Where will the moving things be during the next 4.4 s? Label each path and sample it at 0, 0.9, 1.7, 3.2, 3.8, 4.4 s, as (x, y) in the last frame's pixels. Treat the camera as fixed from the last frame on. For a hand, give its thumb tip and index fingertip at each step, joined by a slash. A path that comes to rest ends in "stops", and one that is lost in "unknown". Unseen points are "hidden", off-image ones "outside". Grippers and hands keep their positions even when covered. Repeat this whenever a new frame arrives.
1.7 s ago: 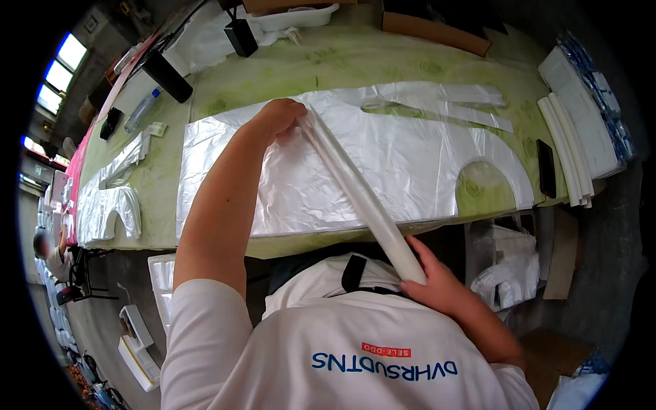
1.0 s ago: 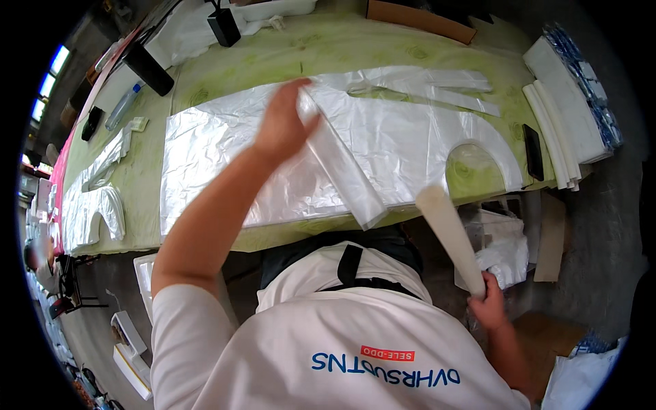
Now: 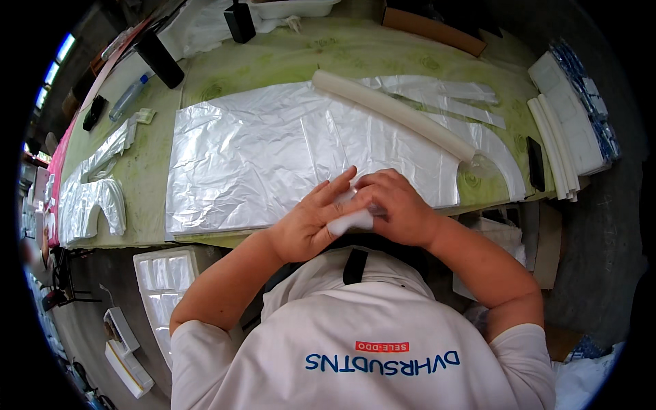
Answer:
white disposable plastic apron: (336, 184) (322, 169) (306, 160) (312, 177) (314, 243) (312, 248)
left hand: (345, 228)/(367, 195) (317, 202)/(309, 160) (331, 203)/(316, 154) (324, 204)/(311, 167) (301, 230)/(310, 224) (299, 255)/(300, 249)
right hand: (366, 218)/(357, 196) (339, 191)/(335, 182) (333, 174)/(333, 168) (329, 180)/(328, 163) (331, 237)/(320, 214) (323, 231)/(319, 220)

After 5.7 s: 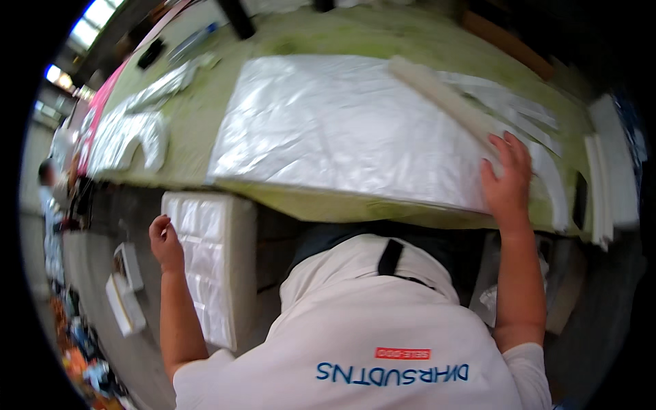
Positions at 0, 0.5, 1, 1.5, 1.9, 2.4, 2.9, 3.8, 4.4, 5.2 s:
white plastic tube: (453, 102) (444, 153) (409, 157) (409, 157) (409, 157) (409, 157) (409, 157) (385, 147) (381, 149) (374, 146)
white disposable plastic apron: (384, 128) (384, 128) (384, 128) (442, 156) (444, 146) (398, 150) (396, 148) (382, 142) (386, 138) (375, 131)
left hand: (170, 222)/(169, 215) (440, 168)/(456, 145) (490, 197)/(496, 181) (490, 173)/(487, 167) (509, 128)/(497, 111) (314, 101)/(308, 83) (393, 160)/(403, 129) (393, 166)/(406, 147) (399, 170)/(405, 146) (369, 157)/(391, 148)
right hand: (491, 163)/(494, 142) (443, 211)/(462, 181) (462, 236)/(469, 223) (502, 209)/(511, 195) (492, 163)/(500, 136) (515, 159)/(530, 147) (435, 203)/(438, 184) (411, 118)/(416, 95) (500, 103)/(522, 94) (472, 139)/(476, 121)

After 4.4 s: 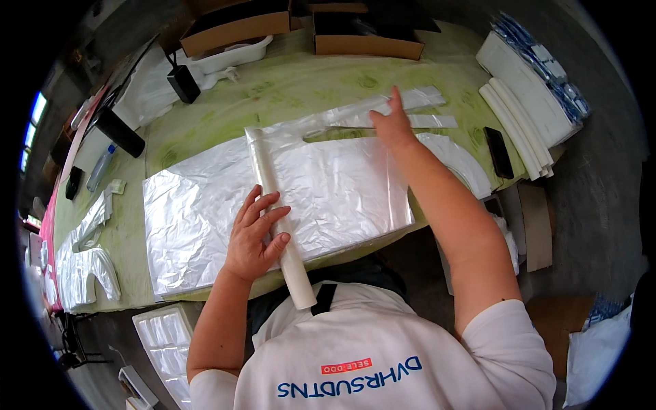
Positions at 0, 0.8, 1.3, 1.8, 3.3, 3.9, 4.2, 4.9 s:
white disposable plastic apron: (287, 195) (267, 198) (267, 196) (270, 191) (261, 196) (262, 192) (262, 192) (257, 206)
left hand: (288, 235)/(285, 212) (262, 235)/(276, 218) (284, 247)/(276, 211) (294, 263)/(288, 220) (274, 242)/(265, 228) (272, 242)/(269, 220) (272, 246)/(271, 223) (230, 268)/(226, 263)
right hand: (367, 113)/(390, 90) (349, 167)/(345, 148) (280, 166)/(281, 134) (306, 122)/(324, 84) (445, 81)/(455, 79) (362, 109)/(359, 98) (351, 114)/(350, 102) (290, 257)/(271, 251)

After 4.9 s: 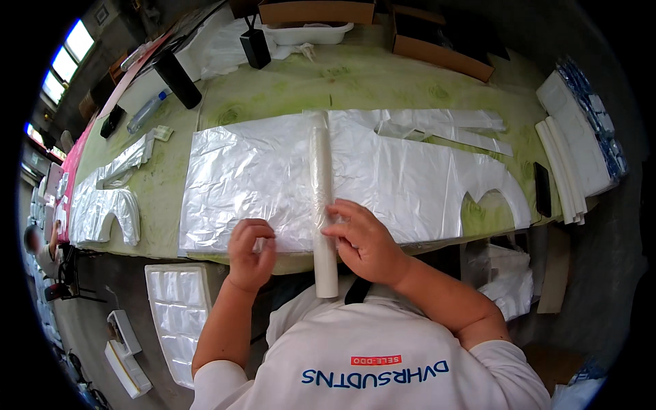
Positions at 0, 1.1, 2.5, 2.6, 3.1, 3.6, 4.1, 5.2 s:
white plastic tube: (323, 203) (220, 203) (311, 243) (311, 242) (320, 234) (342, 224) (370, 236) (421, 304)
white disposable plastic apron: (321, 182) (218, 182) (308, 225) (309, 227) (316, 211) (338, 202) (360, 218) (332, 184)
left hand: (273, 238)/(271, 232) (226, 212)/(213, 183) (334, 289)/(294, 238) (336, 289)/(293, 237) (333, 274)/(296, 237) (344, 261)/(319, 225) (324, 156)/(312, 148) (300, 124)/(291, 120)
right hand: (341, 242)/(325, 231) (340, 292)/(328, 291) (339, 263)/(337, 263) (327, 267)/(330, 269) (335, 264)/(331, 251) (362, 254)/(358, 236) (400, 279)/(397, 251) (462, 351)/(464, 330)

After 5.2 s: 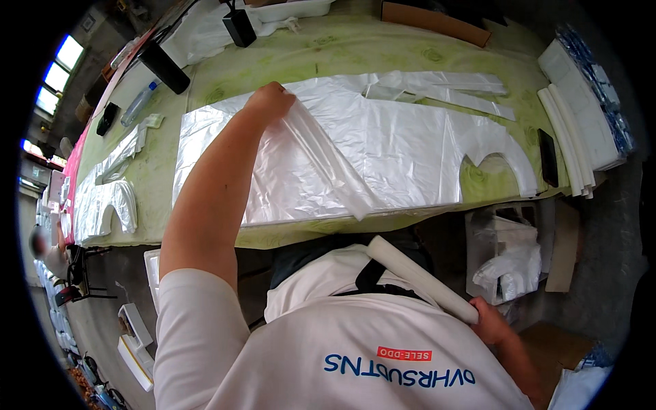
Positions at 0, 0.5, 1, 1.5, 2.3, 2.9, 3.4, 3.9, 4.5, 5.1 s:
white plastic tube: (423, 279) (418, 201) (378, 107) stops
white disposable plastic apron: (326, 156) (330, 164) (329, 179) (327, 186) (330, 164) (342, 183) (341, 155) (349, 153) (331, 241) (331, 239)
left hand: (289, 97)/(281, 95) (343, 236)/(356, 179) (331, 230)/(364, 219) (330, 234)/(339, 192) (343, 217)/(343, 161) (326, 197)/(334, 166) (328, 168)/(318, 140) (352, 194)/(350, 149) (327, 227)/(340, 221) (323, 247)/(322, 243)
right hand: (467, 330)/(469, 307) (466, 272)/(478, 246) (431, 144)/(440, 122) (357, 215)/(345, 199) (345, 183)/(350, 156) (369, 201)/(359, 183) (358, 165)/(368, 170) (361, 160)/(367, 136) (340, 231)/(336, 204) (344, 219)/(344, 208)

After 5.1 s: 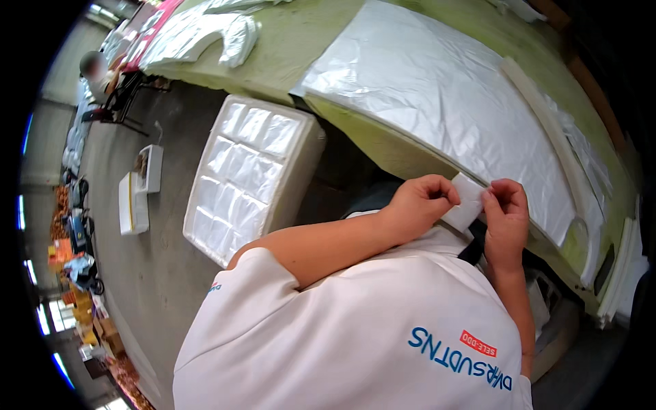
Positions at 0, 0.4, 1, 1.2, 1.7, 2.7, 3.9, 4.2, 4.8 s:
white plastic tube: (551, 131) (551, 131) (551, 131) (551, 131) (551, 131) (534, 169) stops
white disposable plastic apron: (463, 202) (444, 194) (205, 187) (209, 197) hidden hidden hidden hidden hidden
white disposable plastic apron: (477, 113) (477, 113) (477, 113) (477, 113) (477, 113) (477, 113) (477, 113) (516, 159) (514, 154)
left hand: (450, 204)/(454, 199) (425, 196)/(433, 191) (192, 182)/(198, 178) (204, 196)/(208, 190) (221, 151)/(220, 144) (536, 201)/(548, 188) (552, 202)/(551, 194) (549, 207)/(546, 197) (559, 199)/(559, 188)
right hand: (486, 193)/(492, 184) (483, 191)/(488, 182) (477, 197)/(479, 189) (476, 201)/(478, 193) (560, 192)/(569, 174) (507, 229)/(519, 204) (576, 277)/(588, 272) (556, 251)/(567, 243) (580, 205)/(599, 197)

